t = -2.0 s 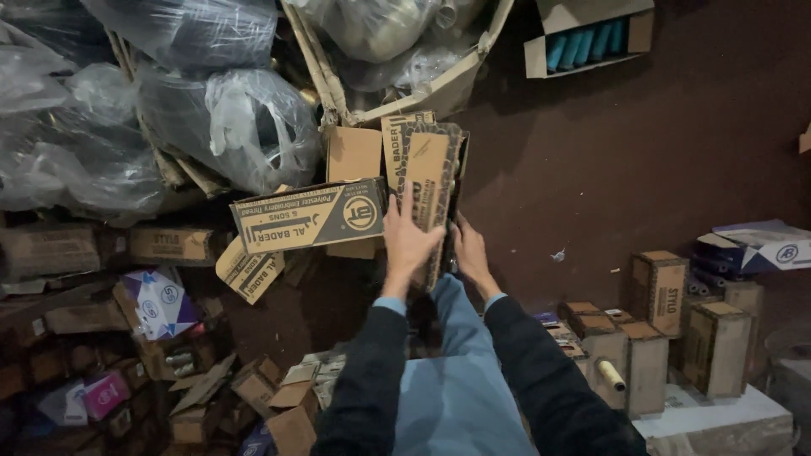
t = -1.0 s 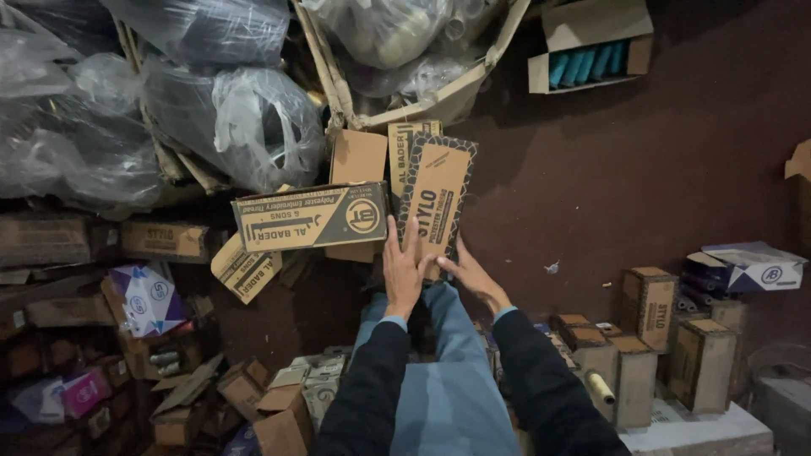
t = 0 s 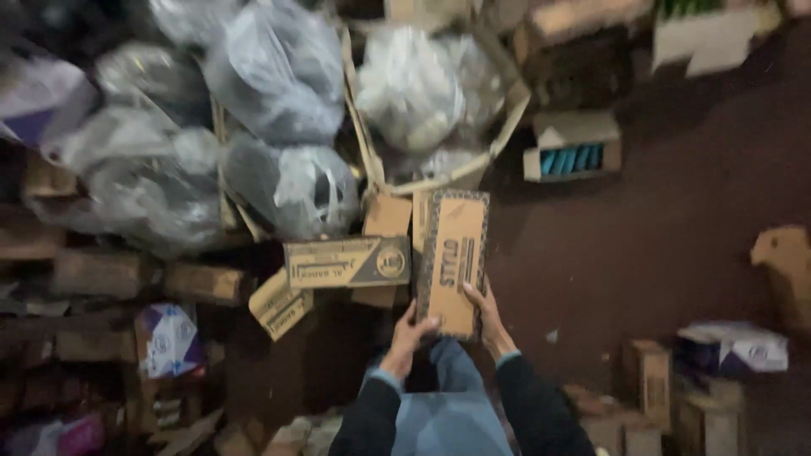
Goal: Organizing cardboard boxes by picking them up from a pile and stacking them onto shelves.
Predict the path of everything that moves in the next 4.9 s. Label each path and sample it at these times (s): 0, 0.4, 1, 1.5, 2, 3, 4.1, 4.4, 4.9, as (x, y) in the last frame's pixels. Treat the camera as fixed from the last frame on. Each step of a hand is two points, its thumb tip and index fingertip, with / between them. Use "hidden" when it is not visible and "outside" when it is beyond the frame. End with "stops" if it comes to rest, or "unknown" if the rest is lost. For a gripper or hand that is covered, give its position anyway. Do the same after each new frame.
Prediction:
brown STYLO thread box with patterned edges: (452, 263) (457, 277) (294, 322) outside outside outside hidden hidden hidden
left hand: (442, 319)/(418, 299) (427, 351)/(407, 313) (237, 427)/(242, 303) outside unknown
right hand: (458, 277)/(473, 261) (482, 245)/(480, 204) (274, 235)/(313, 195) unknown

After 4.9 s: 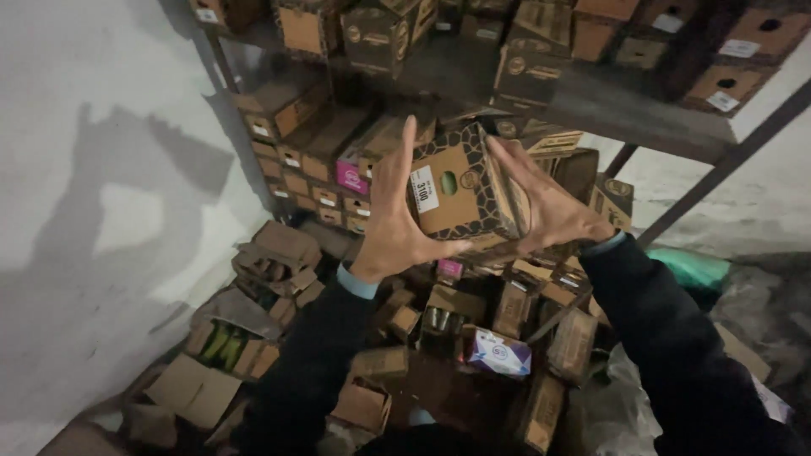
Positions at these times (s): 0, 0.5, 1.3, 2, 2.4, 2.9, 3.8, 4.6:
brown STYLO thread box with patterned edges: (464, 187) (415, 144) (376, 103) (386, 97) (371, 70) outside outside outside
brown STYLO thread box with patterned edges: (312, 23) (312, 23) (312, 23) (312, 23) (312, 23) (312, 23) (312, 23) outside
left hand: (476, 237)/(407, 125) (452, 184)/(351, 115) (408, 163)/(306, 112) (412, 169)/(341, 121) (388, 133)/(318, 95) (288, 40)/outside (270, 34)/outside (327, 31)/outside
right hand: (504, 265)/(494, 142) (473, 184)/(502, 121) (444, 82)/(411, 84) (436, 78)/(401, 75) (425, 55)/(395, 44) (363, 60)/(354, 48) (374, 109)/(362, 105) (324, 23)/(321, 34)

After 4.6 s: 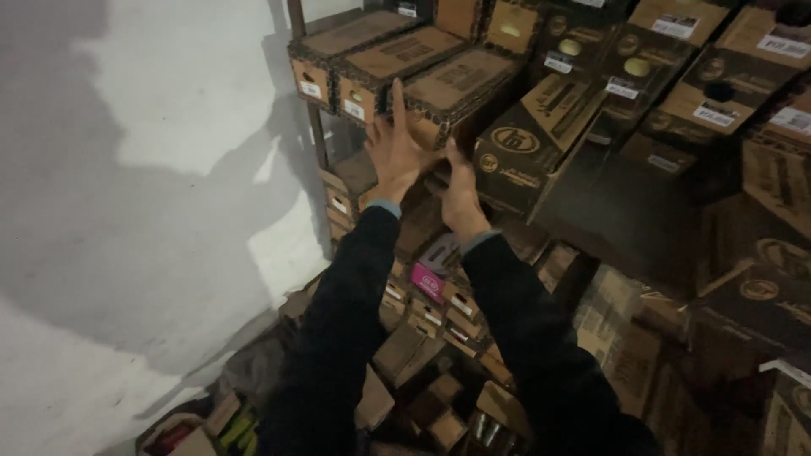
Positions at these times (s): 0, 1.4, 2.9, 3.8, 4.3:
brown STYLO thread box with patterned edges: (456, 92) (400, 47) (474, 144) hidden hidden
left hand: (447, 138)/(393, 85) (380, 64)/(342, 16) (658, 405)/(629, 351) outside outside
right hand: (450, 141)/(439, 141) (422, 200)/(414, 184) outside/(703, 378) outside outside

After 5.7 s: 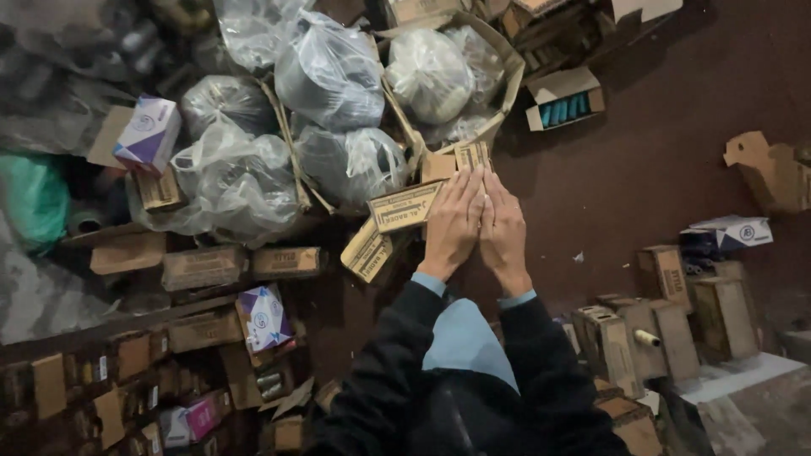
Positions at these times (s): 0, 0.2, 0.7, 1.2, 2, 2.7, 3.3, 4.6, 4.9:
black and tan AL BADER thread box: (408, 206) (408, 206) (408, 206) (428, 202) (425, 199) (421, 201) (425, 203) (381, 179) (335, 210)
left hand: (486, 198)/(484, 167) (487, 198)/(486, 170) (464, 189)/(461, 176) (439, 221)/(424, 187) (429, 221)/(427, 191) (419, 227)/(409, 186) (420, 229)/(409, 189) (392, 205)/(385, 202) (332, 241)/(356, 213)
right hand: (484, 199)/(482, 170) (487, 201)/(484, 176) (466, 194)/(464, 172) (446, 213)/(442, 174) (452, 192)/(452, 179) (439, 210)/(430, 178) (453, 179)/(454, 177) (417, 225)/(413, 168) (378, 258)/(377, 186)

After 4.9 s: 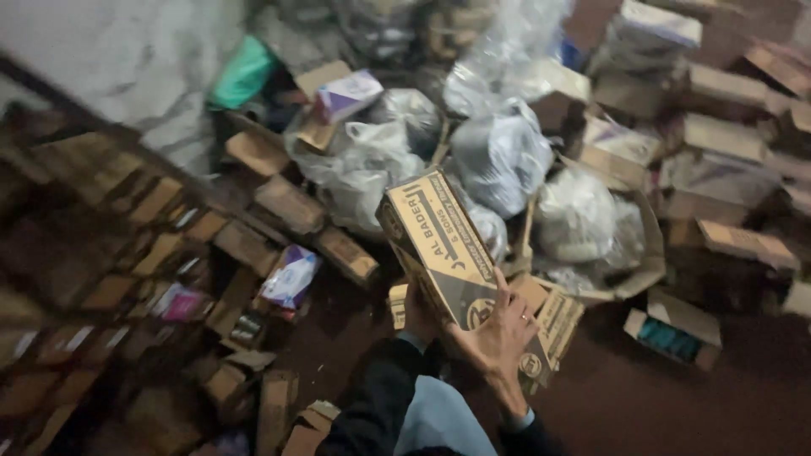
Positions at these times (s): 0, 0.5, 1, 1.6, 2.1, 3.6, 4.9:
black and tan AL BADER thread box: (444, 253) (313, 279) outside outside outside hidden hidden
left hand: (415, 273)/(450, 268) (275, 296)/(301, 260) outside outside outside unknown
right hand: (447, 320)/(497, 267) (389, 325)/(377, 266) outside outside outside unknown

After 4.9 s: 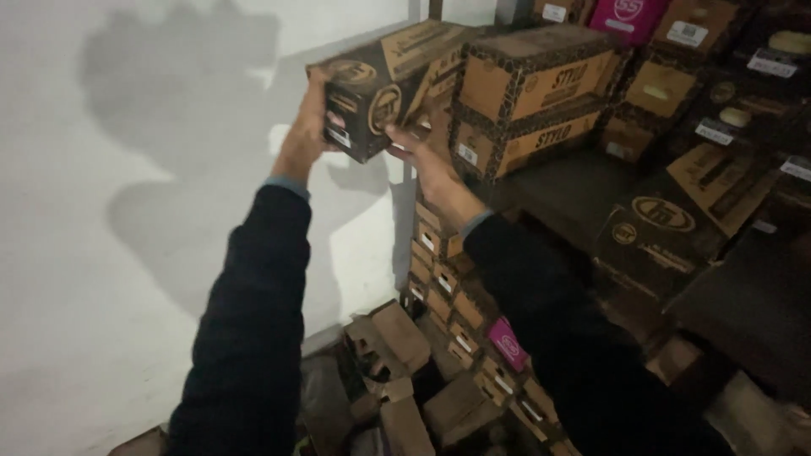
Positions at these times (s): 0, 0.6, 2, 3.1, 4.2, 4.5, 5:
black and tan AL BADER thread box: (393, 86) (387, 90) (455, 42) (442, 52) stops
left hand: (325, 68)/(355, 91) (319, 68)/(340, 84) (424, 31)/(398, 54) (524, 91)/(445, 64) (507, 109)/(443, 86) (508, 112)/(443, 89) (505, 113)/(450, 97)
right hand: (388, 130)/(424, 91) (433, 121)/(465, 64) (471, 115)/(549, 90) (475, 127)/(534, 90) (464, 141)/(521, 98) (472, 134)/(530, 102) (479, 159)/(512, 111)

